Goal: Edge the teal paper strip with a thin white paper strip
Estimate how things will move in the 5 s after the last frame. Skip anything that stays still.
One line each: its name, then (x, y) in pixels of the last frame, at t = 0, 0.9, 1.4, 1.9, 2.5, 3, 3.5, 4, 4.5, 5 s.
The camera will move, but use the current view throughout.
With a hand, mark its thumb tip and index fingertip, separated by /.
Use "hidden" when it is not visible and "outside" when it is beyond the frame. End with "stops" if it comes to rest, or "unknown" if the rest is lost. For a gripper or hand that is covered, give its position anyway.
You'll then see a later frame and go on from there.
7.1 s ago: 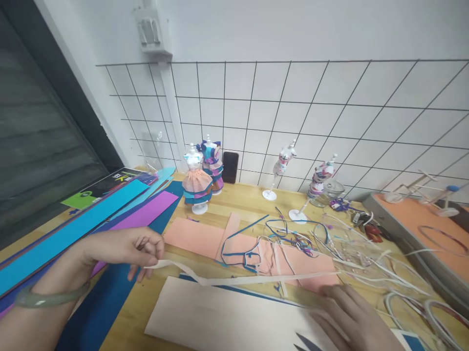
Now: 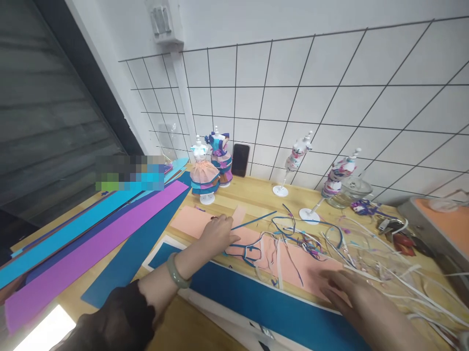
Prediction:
teal paper strip with white edge: (253, 297) (253, 297) (253, 297) (253, 297) (253, 297) (251, 302) (246, 306) (250, 309) (244, 305) (243, 303)
bunch of blue and peach paper trimmings: (264, 252) (266, 257) (315, 253) (368, 250) stops
short peach paper piece: (238, 216) (238, 216) (238, 216) (234, 220) (226, 211) (216, 215) stops
left hand: (237, 238)/(231, 229) (263, 252)/(264, 258) (237, 229)/(239, 229) (230, 228)/(226, 225) (218, 216)/(219, 209) (206, 273)/(204, 266) (202, 273)/(206, 267) (214, 281)/(213, 282) (210, 279)/(212, 278) (212, 268)/(215, 267)

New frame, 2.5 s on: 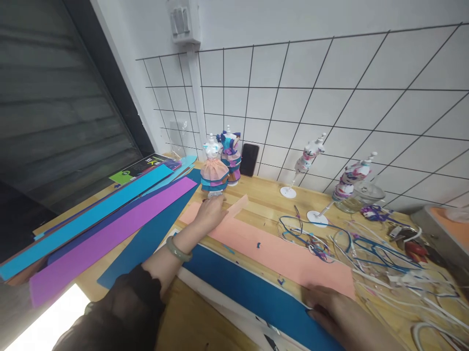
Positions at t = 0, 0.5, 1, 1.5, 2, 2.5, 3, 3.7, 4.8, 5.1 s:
teal paper strip with white edge: (253, 292) (257, 298) (252, 301) (255, 305) (248, 300) stops
short peach paper piece: (234, 209) (223, 211) stops
tiny blue paper scraps: (259, 246) (259, 246) (259, 246) (259, 246) (259, 246) (259, 242) (258, 243) (259, 247) (341, 252) hidden
left hand: (226, 213)/(227, 206) (214, 267)/(213, 260) (211, 266)/(214, 261) (222, 274)/(221, 275) (218, 272)/(220, 272) (221, 262)/(222, 261) (229, 247)/(227, 252) (264, 244)/(262, 250) (250, 259)/(255, 235) (248, 252)/(250, 231)

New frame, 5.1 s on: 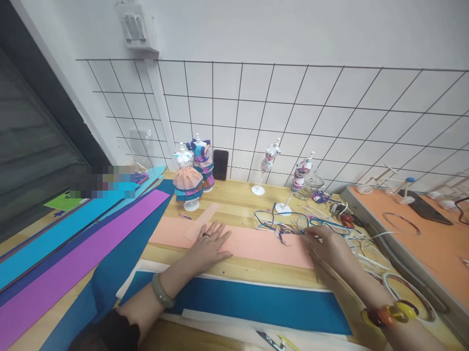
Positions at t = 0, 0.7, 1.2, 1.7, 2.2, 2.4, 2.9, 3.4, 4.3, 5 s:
thin white paper strip: (267, 329) (267, 329) (267, 329) (267, 329) (267, 329) (267, 329) (275, 349) (290, 334) (322, 294) (305, 288)
teal paper strip with white edge: (238, 300) (241, 297) (241, 298) (245, 292) (242, 263) stops
wide cream paper strip: (234, 333) (234, 333) (234, 333) (234, 333) (234, 333) (234, 333) (234, 333) (226, 327) (150, 306) (87, 246)
yellow thread snips: (282, 343) (282, 343) (282, 343) (282, 343) (282, 343) (282, 343) (275, 340) (288, 324) (313, 285) (298, 284)
left hand: (231, 254)/(231, 233) (217, 280)/(216, 263) (208, 289)/(209, 278) (194, 280)/(199, 272) (189, 245)/(196, 237) (189, 244)/(197, 233) (204, 313)/(208, 284) (211, 318)/(217, 292) (169, 280)/(167, 285) (165, 234)/(171, 224)
right hand: (308, 235)/(303, 234) (290, 291)/(291, 294) (295, 293)/(296, 301) (302, 287)/(303, 292) (305, 262)/(300, 260) (306, 267)/(301, 261) (288, 350)/outside (294, 334)/(295, 339) (317, 299)/(322, 306) (310, 298)/(311, 305)

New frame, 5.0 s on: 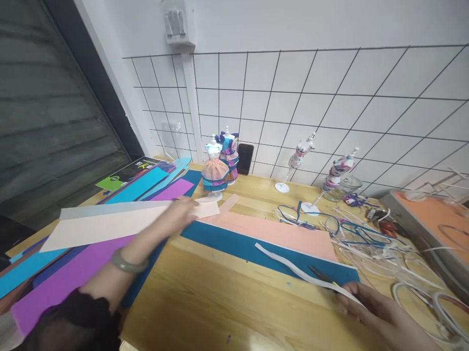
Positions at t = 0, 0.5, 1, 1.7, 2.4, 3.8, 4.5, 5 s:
thin white paper strip: (337, 288) (350, 295) (364, 324) (355, 349) (254, 285) (275, 269) (283, 274) (281, 274)
yellow thread snips: (330, 283) (338, 287) (366, 312) (399, 314) (382, 309) stops
left hand: (195, 219)/(199, 210) (273, 264)/(274, 262) (276, 293)/(268, 305) (242, 293)/(243, 300) (203, 265)/(204, 269) (195, 242)/(191, 248) stops
right hand: (340, 300)/(341, 308) (344, 302)/(348, 314) (364, 330)/(362, 330) (381, 318)/(377, 304) (261, 290)/(272, 313) (309, 277)/(315, 289) (343, 269)/(338, 271) (346, 268)/(345, 276)

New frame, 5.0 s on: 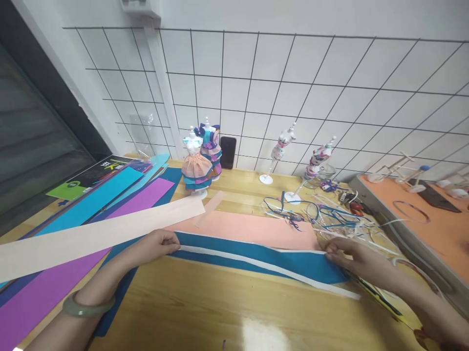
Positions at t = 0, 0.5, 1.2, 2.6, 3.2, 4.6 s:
thin white paper strip: (271, 267) (280, 264) (298, 286) (247, 267) (253, 269) (253, 269)
teal paper strip with white edge: (256, 256) (266, 253) (292, 272) stops
left hand: (182, 246)/(175, 252) (183, 245)/(175, 252) (200, 253)/(194, 261) (195, 258)/(197, 264) (200, 272)/(200, 261) (203, 272)/(200, 258)
right hand: (329, 252)/(327, 259) (341, 249)/(338, 254) (351, 258)/(346, 252) (247, 267)/(259, 283) (247, 270)/(255, 281) (241, 276)/(255, 277)

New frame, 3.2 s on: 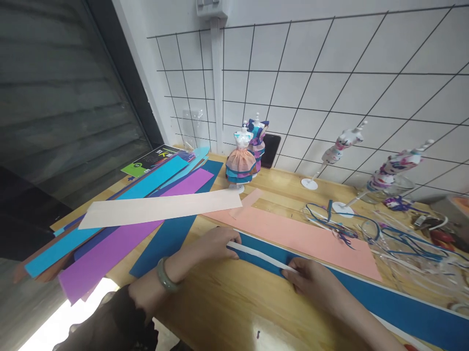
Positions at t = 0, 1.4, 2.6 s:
thin white paper strip: (293, 271) (293, 271) (293, 285)
right hand: (285, 270)/(294, 284) (278, 274)/(293, 280) (297, 286)/(315, 303)

